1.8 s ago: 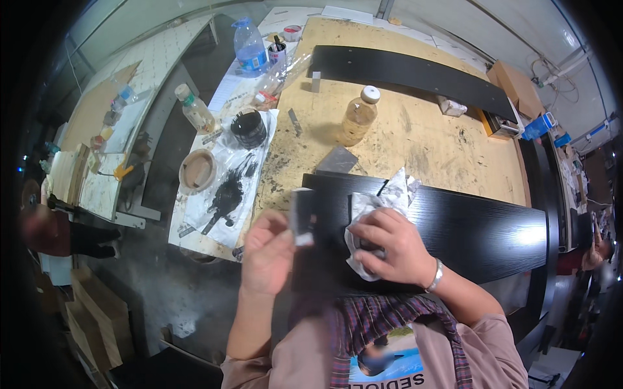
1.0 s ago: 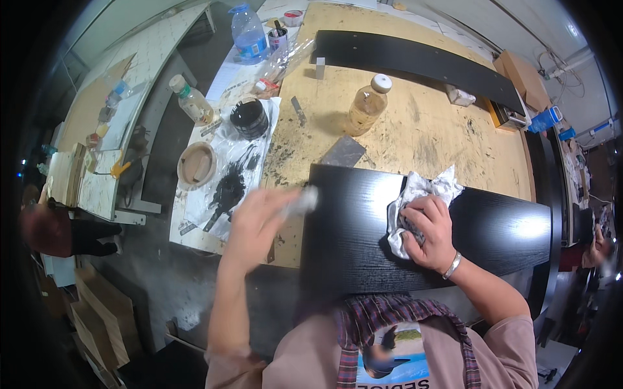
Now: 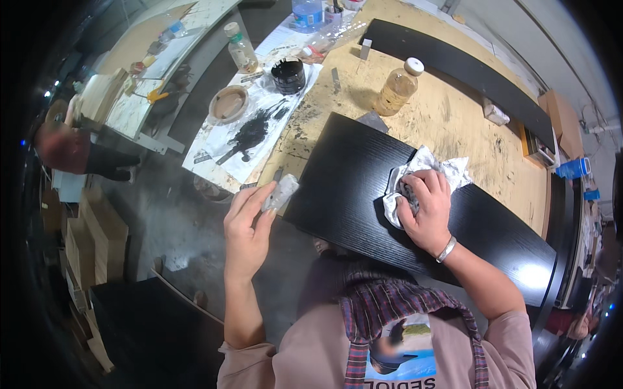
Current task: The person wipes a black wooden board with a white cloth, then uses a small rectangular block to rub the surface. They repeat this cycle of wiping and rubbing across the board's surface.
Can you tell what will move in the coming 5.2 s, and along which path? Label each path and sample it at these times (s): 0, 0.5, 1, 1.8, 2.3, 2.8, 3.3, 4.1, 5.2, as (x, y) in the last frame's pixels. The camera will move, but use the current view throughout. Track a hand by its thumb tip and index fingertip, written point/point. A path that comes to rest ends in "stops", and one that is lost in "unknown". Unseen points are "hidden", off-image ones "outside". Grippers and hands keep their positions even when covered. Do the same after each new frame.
stained white cloth: (421, 183) (419, 188) (432, 197) (337, 175) (269, 186) (267, 165) (307, 142) (508, 214) (511, 209)
small rectangular sanding block: (279, 194) (348, 259) (436, 231) (457, 198) (334, 111) (364, 123) (487, 180) (541, 235) (549, 257)
left hand: (267, 217)/(271, 191) (335, 267)/(333, 250) (408, 238)/(408, 214) (316, 201)/(316, 184) (259, 207)/(254, 188) (242, 187)/(241, 168) (266, 163)/(264, 140) (490, 227)/(502, 212) (495, 221)/(505, 207)
right hand: (401, 200)/(405, 183) (397, 206)/(399, 189) (454, 247)/(427, 214) (461, 199)/(455, 192) (334, 117)/(343, 116) (367, 137)/(378, 140) (484, 190)/(487, 193) (542, 239)/(541, 241) (547, 263)/(549, 256)

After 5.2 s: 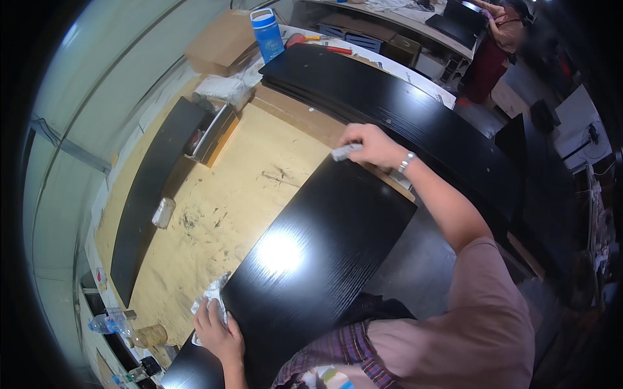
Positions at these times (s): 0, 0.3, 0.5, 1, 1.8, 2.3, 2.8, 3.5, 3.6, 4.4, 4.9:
stained white cloth: (210, 305) (210, 301) (209, 301) (205, 304) (208, 302) (280, 249) (318, 231) (192, 309) (187, 316) (170, 368) (172, 366)
small rectangular sanding block: (346, 152) (393, 171) (378, 170) (413, 203) (408, 222) (391, 212) (415, 219) (368, 285) (358, 296) outside outside
left hand: (228, 317)/(213, 303) (226, 317)/(212, 303) (222, 316)/(209, 301) (217, 313)/(204, 299) (217, 311)/(204, 297) (291, 282)/(293, 263) (321, 269)/(324, 249) (195, 323)/(185, 312) (189, 331)/(179, 321) (177, 363)/(167, 356) (180, 364)/(169, 355)
right hand: (354, 158)/(345, 150) (395, 178)/(388, 170) (386, 179)/(379, 169) (415, 210)/(413, 198) (401, 232)/(405, 220) (396, 214)/(395, 201) (407, 227)/(409, 216) (365, 287)/(367, 278) (356, 298)/(358, 291) outside outside

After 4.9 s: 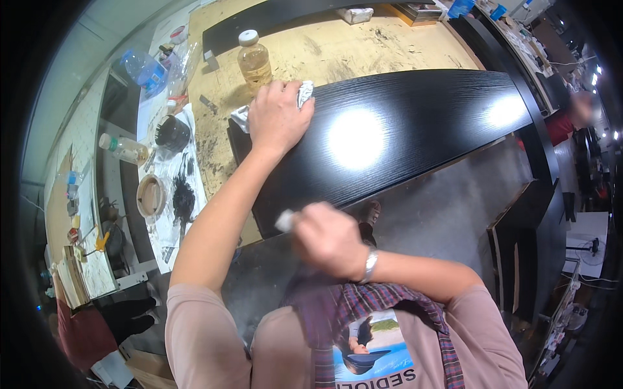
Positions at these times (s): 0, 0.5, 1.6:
stained white cloth: (275, 105) (277, 104) (315, 147)
small rectangular sanding block: (287, 222) (486, 158) (219, 191)
left hand: (307, 102)/(296, 87) (304, 103)/(296, 87) (222, 188)/(206, 176)
right hand: (301, 232)/(299, 221) (479, 159)/(484, 160) (310, 202)/(292, 167)

